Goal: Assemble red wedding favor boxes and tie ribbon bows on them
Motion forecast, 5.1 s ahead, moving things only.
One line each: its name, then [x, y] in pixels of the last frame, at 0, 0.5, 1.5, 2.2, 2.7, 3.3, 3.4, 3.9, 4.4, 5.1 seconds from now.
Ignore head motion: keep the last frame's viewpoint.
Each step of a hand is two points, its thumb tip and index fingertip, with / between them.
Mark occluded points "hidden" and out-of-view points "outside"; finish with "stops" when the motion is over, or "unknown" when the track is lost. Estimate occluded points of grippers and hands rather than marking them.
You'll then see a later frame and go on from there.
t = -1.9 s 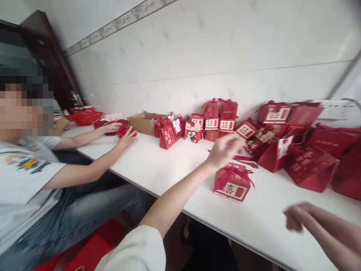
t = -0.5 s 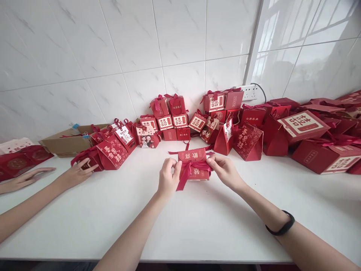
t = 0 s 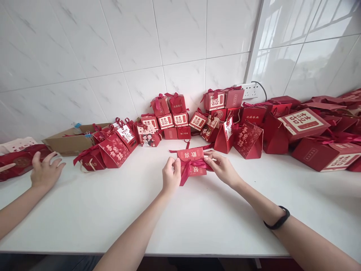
red favor box with ribbon bow: [192, 163] [192, 163] [188, 163] [190, 164] [195, 165] [195, 172] [195, 170] [196, 164] [202, 155] [194, 163]
left hand: [178, 159]/[174, 170] [179, 158]/[173, 158] [190, 162]/[180, 153] [191, 163]/[181, 152] [185, 161]/[183, 163] [180, 157]/[180, 165] [179, 158]/[179, 165] [181, 163]/[179, 170] [170, 154]/[173, 157] [167, 156]/[175, 150]
right hand: [205, 157]/[209, 166] [205, 156]/[209, 164] [200, 179]/[208, 184] [200, 165]/[210, 171] [205, 158]/[212, 168] [206, 159]/[212, 170] [207, 157]/[213, 168] [204, 179]/[205, 148] [216, 147]/[201, 152] [202, 177]/[205, 145]

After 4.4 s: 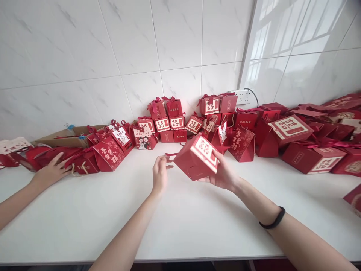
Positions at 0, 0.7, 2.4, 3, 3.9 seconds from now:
red favor box with ribbon bow: [197, 158] [189, 166] [193, 167] stops
left hand: [166, 157]/[169, 160] [163, 159]/[171, 153] [177, 172]/[179, 172] [177, 175]/[179, 175] [178, 174]/[178, 176]
right hand: [211, 150]/[197, 155] [197, 180]/[201, 149] stops

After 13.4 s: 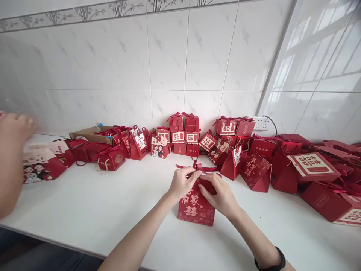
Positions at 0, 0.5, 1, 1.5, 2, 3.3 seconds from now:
left hand: [201, 171]/[196, 182] [204, 173]/[201, 184] [203, 173]/[201, 181] [203, 173]/[202, 182] [201, 182]/[203, 180] [198, 182]/[198, 178]

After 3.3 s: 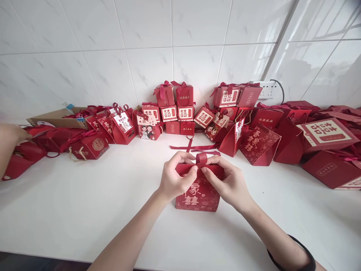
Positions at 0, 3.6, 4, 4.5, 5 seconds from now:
red floral triangular favor box: [198, 189] [192, 160] [191, 167] [195, 165] [190, 176]
left hand: [195, 167]/[194, 162] [178, 148]/[186, 151] [180, 149]/[190, 157] [183, 153]/[187, 158] [184, 158]/[180, 158]
right hand: [204, 168]/[202, 166] [207, 171]/[202, 165] [210, 181]/[201, 170] [211, 159]/[201, 162] [192, 178]/[191, 169]

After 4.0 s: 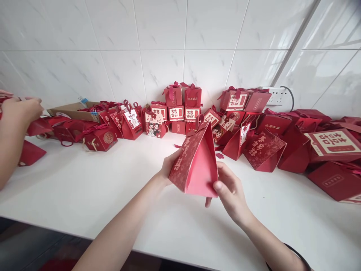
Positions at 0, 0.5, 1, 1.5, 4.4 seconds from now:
red floral triangular favor box: [195, 163] [198, 163] [193, 173] [194, 176] [195, 167]
left hand: [186, 146]/[195, 155] [187, 151]/[191, 156] [189, 155]/[185, 155] [194, 155]/[189, 162] [173, 145]/[183, 156]
right hand: [212, 177]/[204, 167] [214, 159]/[204, 161] [195, 175]/[194, 167] [199, 174]/[201, 159] [211, 161]/[209, 166]

